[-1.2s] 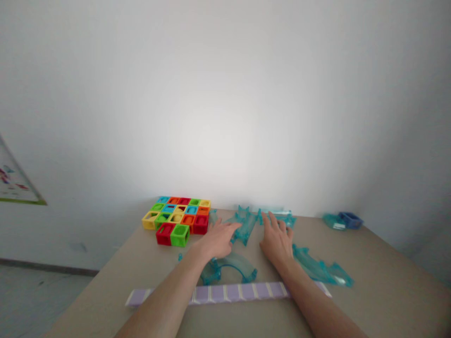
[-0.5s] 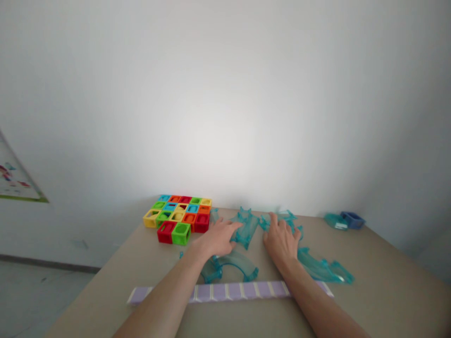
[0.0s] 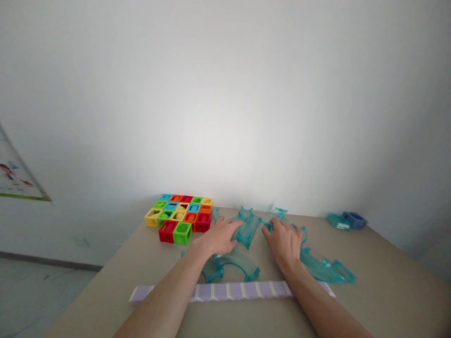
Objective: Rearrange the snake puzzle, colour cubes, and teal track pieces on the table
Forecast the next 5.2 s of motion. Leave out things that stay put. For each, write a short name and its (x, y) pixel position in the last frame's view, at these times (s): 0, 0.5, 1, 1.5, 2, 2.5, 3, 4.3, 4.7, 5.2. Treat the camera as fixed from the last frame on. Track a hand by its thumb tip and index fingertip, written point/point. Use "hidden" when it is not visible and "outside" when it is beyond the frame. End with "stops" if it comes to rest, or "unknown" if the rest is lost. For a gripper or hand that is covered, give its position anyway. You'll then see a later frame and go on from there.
straight teal track piece: (284, 228) (243, 213) (247, 222) (246, 226) (246, 226) hidden hidden hidden hidden hidden
curved teal track piece: (282, 217) (297, 234) (297, 234) (292, 232) (280, 221) (248, 217) (243, 212) (241, 217) (241, 217) hidden
curved teal track piece: (315, 265) (315, 265) (315, 265) (300, 258) (314, 260) (314, 260) (314, 260) hidden hidden hidden
curved teal track piece: (341, 272) (341, 272) (341, 272) (341, 272) (341, 272) (341, 272) (341, 272) (281, 234) stops
arched teal track piece: (239, 261) (239, 261) (239, 261) (239, 261) (239, 261) (239, 261) (239, 261) (239, 261) (238, 257) (259, 209)
left hand: (236, 243)/(244, 221) (239, 225)/(247, 225) (229, 220)/(241, 215) (237, 244)/(241, 221) (232, 245)/(242, 213) (254, 237)/(250, 226) (238, 221)/(235, 207) (233, 222)/(233, 211) (210, 257)/(211, 255) (205, 277)/(213, 264)
right hand: (268, 225)/(270, 226) (247, 230)/(247, 228) (261, 223)/(262, 216) (281, 234)/(287, 230) (272, 228)/(273, 221) (251, 215)/(252, 219) (254, 219)/(257, 216) (290, 224)/(277, 221) (246, 280)/(250, 269) (260, 217)/(266, 214)

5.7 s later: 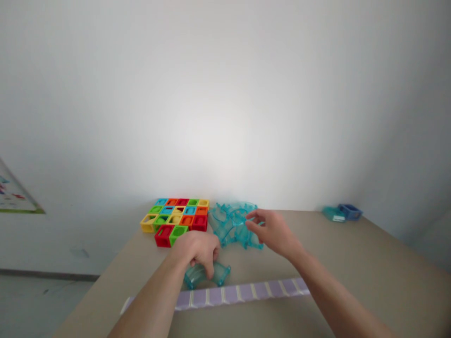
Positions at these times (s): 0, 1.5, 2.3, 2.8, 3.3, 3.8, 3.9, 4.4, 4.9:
purple and white snake puzzle: (227, 296) (227, 296) (241, 287) (234, 276) (242, 261) (235, 267) (234, 267) (231, 268) (229, 271)
curved teal track piece: (207, 272) (234, 205) (234, 205) (234, 205) (234, 205) hidden hidden hidden hidden
left hand: (209, 283)/(212, 265) (224, 225)/(230, 229) (220, 302)/(209, 286) (218, 281)/(217, 279) (222, 278)/(225, 283) (234, 275)/(236, 272) (230, 271)/(230, 279) (222, 264)/(220, 260) (222, 264)/(215, 277)
right hand: (248, 223)/(247, 221) (242, 240)/(242, 238) (234, 285)/(235, 292) (231, 283)/(236, 280) (243, 263)/(243, 269) (243, 272)/(237, 273) (242, 274)/(235, 269) (239, 276)/(234, 270) (235, 281)/(231, 268)

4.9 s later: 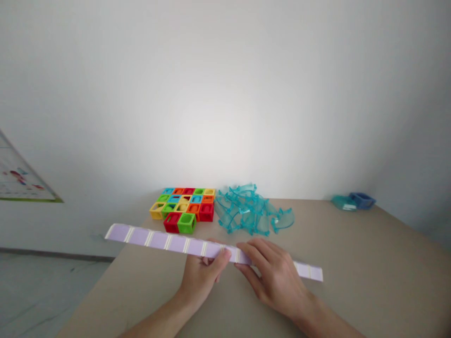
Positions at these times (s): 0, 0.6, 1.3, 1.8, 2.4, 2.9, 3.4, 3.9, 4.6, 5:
purple and white snake puzzle: (235, 255) (233, 252) (232, 253) (232, 255) (230, 255) (230, 265) (228, 264) (229, 258) (228, 255) (227, 254)
left hand: (228, 249)/(222, 261) (233, 256)/(228, 252) (233, 260)/(225, 252) (235, 263)/(225, 254) (230, 258)/(219, 257) (225, 256)/(211, 280) (224, 257)/(211, 278) (225, 256)/(226, 261) (225, 254)/(223, 258) (217, 248)/(220, 238)
right hand: (241, 264)/(237, 252) (244, 261)/(236, 248) (242, 264)/(234, 248) (242, 266)/(234, 249) (239, 266)/(235, 249) (239, 275)/(239, 258) (238, 274)/(237, 264) (242, 267)/(237, 259) (245, 265)/(240, 248) (244, 265)/(237, 252)

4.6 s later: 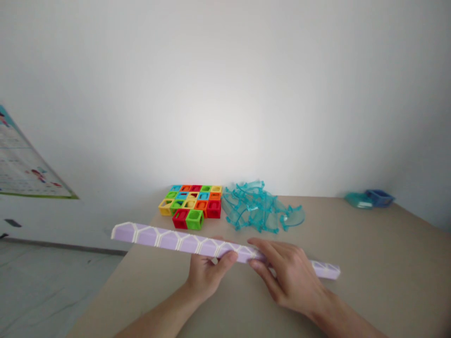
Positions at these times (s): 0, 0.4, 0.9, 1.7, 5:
purple and white snake puzzle: (238, 253) (237, 251) (303, 197) (295, 192) (295, 194)
left hand: (234, 251)/(232, 255) (226, 245)/(229, 235) (224, 239)/(226, 235) (229, 240)/(232, 239) unknown
right hand: (254, 262)/(249, 246) (253, 262)/(247, 249) (311, 203)/(306, 194) (301, 196)/(297, 188) unknown

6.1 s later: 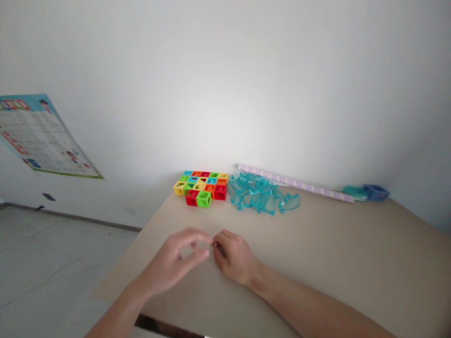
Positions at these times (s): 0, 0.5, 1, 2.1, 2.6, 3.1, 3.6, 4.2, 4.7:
block of colourful cubes: (201, 185) (201, 185) (185, 196) (226, 241) (224, 238) (240, 245) (239, 244) stops
light blue cube: (187, 174) (187, 174) (171, 183) (198, 220) (205, 221) (212, 222) (215, 219) (214, 211) (224, 216)
light blue cube: (192, 180) hidden hidden (209, 237) (208, 235) (222, 239) stops
orange cube: (197, 174) (197, 174) (181, 183) (214, 219) (212, 218) (225, 220) stops
green cube: (183, 179) (183, 179) (166, 190) (194, 233) (192, 232) (206, 234) stops
left hand: (205, 250)/(208, 237) (213, 206)/(214, 182) (197, 221)/(200, 195) (212, 206)/(216, 208) (212, 210)/(217, 213) (212, 210)/(214, 217) (216, 205)/(212, 216) (206, 195)/(211, 201) (222, 208)/(223, 211)
right hand: (220, 247)/(212, 246) (226, 240)/(218, 238) (234, 224)/(228, 216) (258, 230)/(252, 220) (257, 225)/(251, 217) (228, 231)/(230, 219) (226, 221)/(226, 224) (227, 220)/(229, 227) (224, 227)/(227, 198)

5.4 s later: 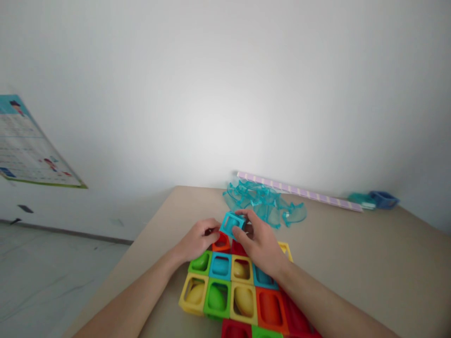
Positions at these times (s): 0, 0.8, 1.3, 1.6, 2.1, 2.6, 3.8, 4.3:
light blue cube: (221, 266) (221, 264) (220, 265) (221, 263) (221, 261) (221, 260) (217, 231) (209, 226)
orange cube: (221, 242) (208, 235) (195, 228) (195, 228) (195, 228) (195, 228) hidden hidden
green cube: (200, 262) (209, 257) (207, 257) (206, 257) (205, 257) (204, 257) stops
left hand: (220, 233)/(227, 233) (229, 279)/(223, 260) (228, 283)/(220, 258) (217, 274)/(224, 261) (214, 280)/(220, 259) (213, 271)/(216, 253) (212, 230)/(216, 221) (205, 219)/(213, 217)
right hand: (234, 227)/(235, 216) (235, 225)/(236, 216) (236, 223)/(237, 215) (238, 221)/(238, 215) (237, 222)/(238, 216) (237, 222)/(238, 216) (235, 234)/(237, 210) (240, 229)/(236, 205)

